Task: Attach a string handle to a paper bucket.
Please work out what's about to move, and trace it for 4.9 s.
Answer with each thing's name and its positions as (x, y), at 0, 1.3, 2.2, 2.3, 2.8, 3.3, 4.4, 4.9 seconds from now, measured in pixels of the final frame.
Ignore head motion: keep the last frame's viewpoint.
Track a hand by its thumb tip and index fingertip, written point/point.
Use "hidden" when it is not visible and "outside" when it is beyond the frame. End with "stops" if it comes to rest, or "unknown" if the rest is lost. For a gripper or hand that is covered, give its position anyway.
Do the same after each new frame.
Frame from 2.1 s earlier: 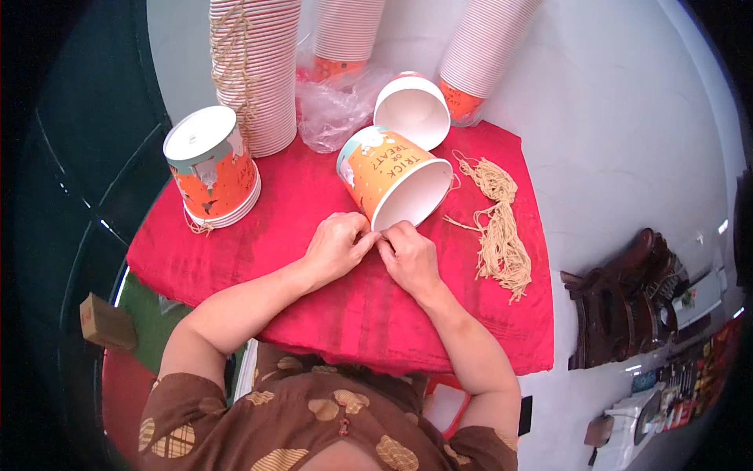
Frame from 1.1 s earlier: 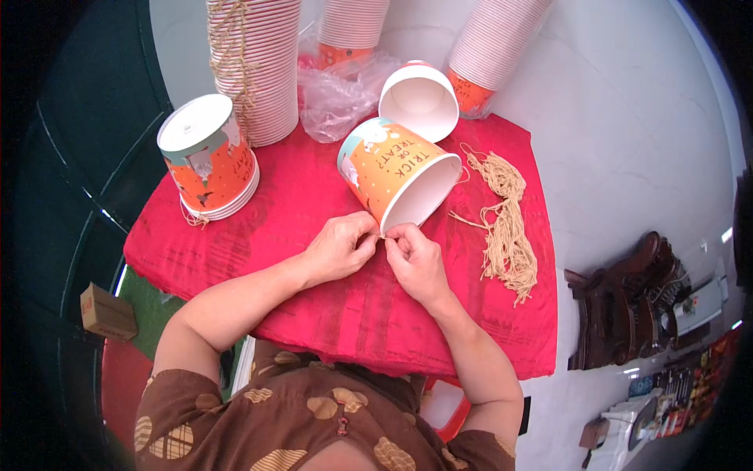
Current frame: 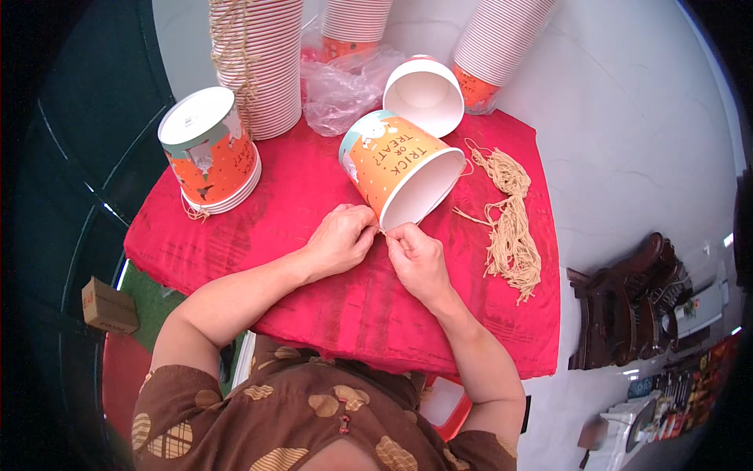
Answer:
orange Halloween paper bucket: (400, 167) (417, 178) (417, 179) (412, 175) (382, 171) (385, 163) (418, 182) (398, 176)
tan string handle: (384, 232) (437, 225) (422, 217) (421, 217) (414, 212) (468, 189) hidden (445, 211)
left hand: (373, 230)/(372, 227) (363, 220)/(368, 218) (373, 234)/(376, 229) (368, 221)/(371, 218) (328, 155)/(330, 157) (337, 164)/(335, 167) (354, 190)/(350, 177) (387, 238)/(381, 223)
right hand: (390, 240)/(394, 239) (379, 246)/(382, 249) (394, 240)/(402, 245) (395, 239)/(402, 243) (410, 235)/(403, 222) (455, 212)/(462, 196) (443, 216)/(441, 211) (404, 233)/(409, 221)

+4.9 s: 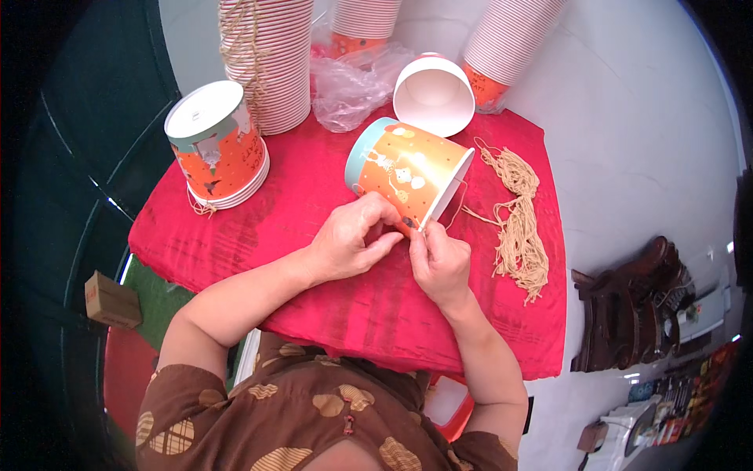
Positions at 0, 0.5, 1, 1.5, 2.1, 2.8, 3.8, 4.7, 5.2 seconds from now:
orange Halloween paper bucket: (408, 173) (401, 173) (401, 172) (400, 170) (403, 170) (403, 169) (417, 163) (395, 186) (388, 165)
tan string handle: (455, 210) (458, 191) (448, 200) (444, 212) (447, 209) (447, 205) (427, 230) (409, 245) (399, 254)
left hand: (396, 236)/(391, 221) (403, 247)/(383, 234) (390, 236)/(387, 232) (385, 231)/(378, 228) (382, 225)/(376, 224) (382, 227)/(377, 232) (386, 235)/(377, 239) (367, 231)/(357, 141) (346, 173)/(355, 141)
right hand: (414, 231)/(419, 220) (395, 241)/(401, 226) (407, 244)/(411, 235) (405, 243)/(408, 241) (400, 244)/(401, 240) (414, 238)/(415, 228) (438, 213)/(441, 215) (458, 207)/(444, 211) (452, 206)/(448, 205)

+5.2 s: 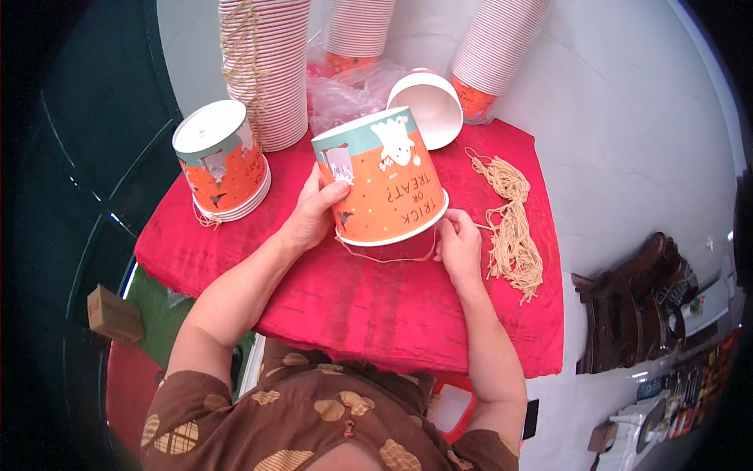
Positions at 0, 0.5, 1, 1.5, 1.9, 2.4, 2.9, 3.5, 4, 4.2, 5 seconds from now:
orange Halloween paper bucket: (380, 177) (385, 185) (386, 189) (373, 177) (370, 174) (386, 186) (412, 177) (404, 181) (406, 180) stops
tan string handle: (394, 260) (380, 263) (392, 269) (378, 264) (379, 265) (387, 246) (404, 232) (444, 217) (446, 215) (446, 214) (444, 224)
left hand: (342, 185)/(349, 156) (369, 202)/(338, 157) (366, 200)/(346, 161) (367, 197)/(326, 156) (369, 196)/(317, 154) (362, 194)/(346, 169) (379, 217)/(370, 225) (391, 236)/(385, 240) (384, 231)/(384, 235) stops
right hand: (444, 213)/(440, 213) (423, 227)/(403, 238) (446, 219)/(416, 221) (392, 244)/(380, 244) (389, 244)/(380, 247) (388, 249)/(386, 242) (403, 237)/(406, 240) (394, 244)/(401, 247) (401, 244)/(402, 241) (399, 242)/(401, 241) (394, 246)/(396, 243)

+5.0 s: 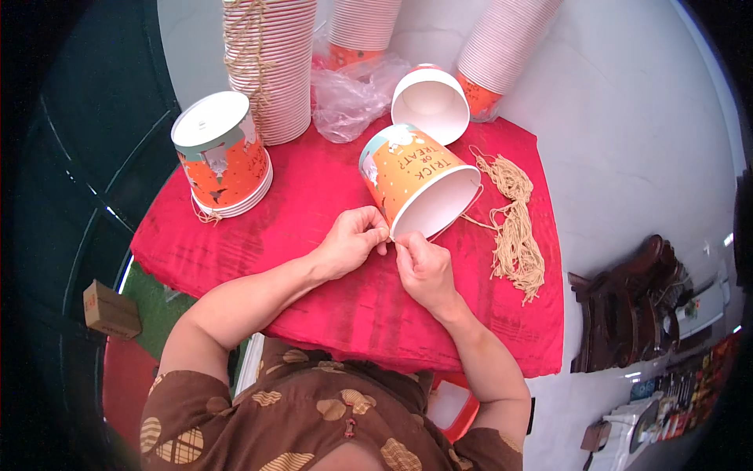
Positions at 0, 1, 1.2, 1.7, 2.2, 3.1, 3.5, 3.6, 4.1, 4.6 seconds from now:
orange Halloween paper bucket: (419, 181) (410, 182) (400, 178) (386, 163) (374, 154) (398, 172) stops
tan string handle: (452, 224) (453, 208) (411, 255) (400, 234) (398, 246) (403, 257) (404, 258) (404, 260) (403, 245) (381, 257)
left hand: (387, 231)/(385, 234) (385, 205)/(400, 218) (368, 190)/(385, 183) (382, 207)/(340, 156) (353, 176)/(336, 148) (339, 166)/(367, 162) (341, 170)/(375, 169) (341, 171)/(377, 169) (334, 160)/(373, 159) (347, 184)/(368, 165)
right hand: (401, 245)/(403, 242) (424, 230)/(422, 236) (414, 238)/(412, 245) (401, 237)/(400, 244) (419, 227)/(407, 229) (454, 210)/(453, 207) (459, 209)/(453, 208) (459, 208)/(452, 207) (467, 208)/(461, 199) (445, 216)/(440, 212)

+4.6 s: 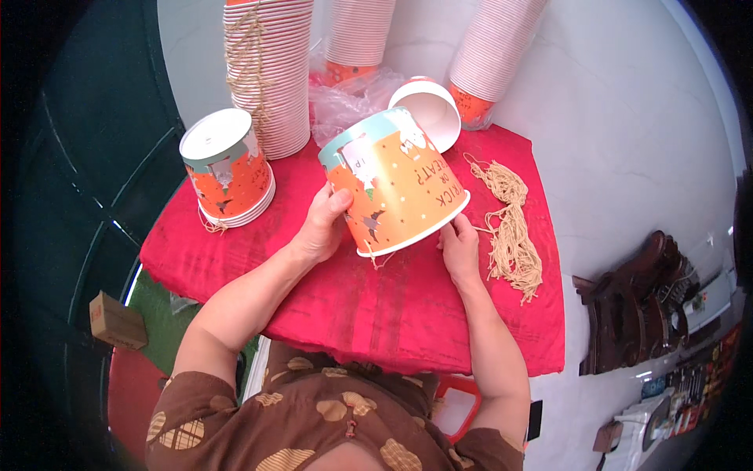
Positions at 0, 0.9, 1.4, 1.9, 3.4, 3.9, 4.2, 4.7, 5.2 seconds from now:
orange Halloween paper bucket: (393, 180) (187, 190) (158, 137) (212, 120) (229, 149) stops
tan string handle: (381, 261) (236, 286) (180, 209) (201, 192) (217, 215) stops
left hand: (344, 191)/(366, 174) (166, 269)/(137, 205) (135, 163)/(130, 146) (182, 142)/(181, 113) (206, 171)/(200, 127) (211, 171)/(195, 131) (215, 174)/(194, 133) unknown

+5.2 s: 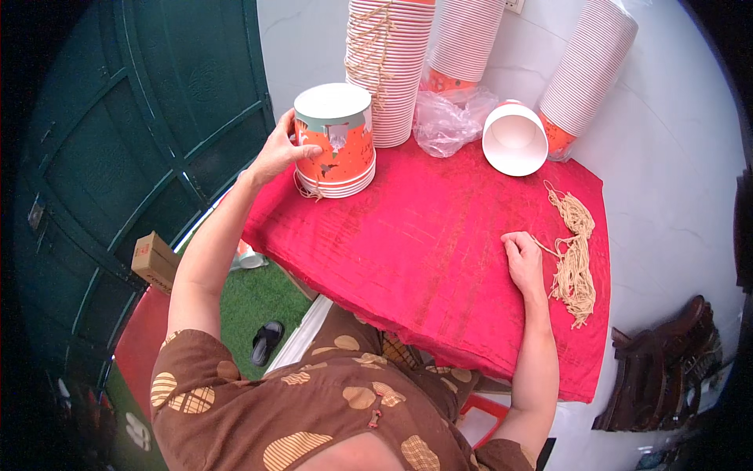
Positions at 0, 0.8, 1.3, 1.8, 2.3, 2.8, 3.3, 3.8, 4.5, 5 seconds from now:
orange Halloween paper bucket: (334, 133) (334, 139) (336, 143) (356, 129) stops
orange Halloween paper bucket: (515, 140) (515, 140) (515, 140) (515, 140) (515, 140) (515, 140) (514, 141) (506, 140) (501, 143) (504, 161)
left hand: (323, 150)/(300, 110) (366, 84)/(361, 74) (378, 106)/(359, 88) (375, 108)/(352, 90) (370, 108)/(351, 90) (451, 118)/(452, 108) (511, 119)/(516, 114) (507, 114)/(511, 109) (498, 116)/(502, 113) (478, 133)/(473, 126)
right hand: (509, 241)/(505, 239) (508, 242)/(504, 239) (508, 242)/(504, 240) (501, 243)/(498, 241) (497, 245)/(495, 242) (494, 247)/(493, 245) (485, 252)/(488, 250) (485, 252)/(486, 250) (486, 252)/(487, 249) (489, 241)/(492, 244)

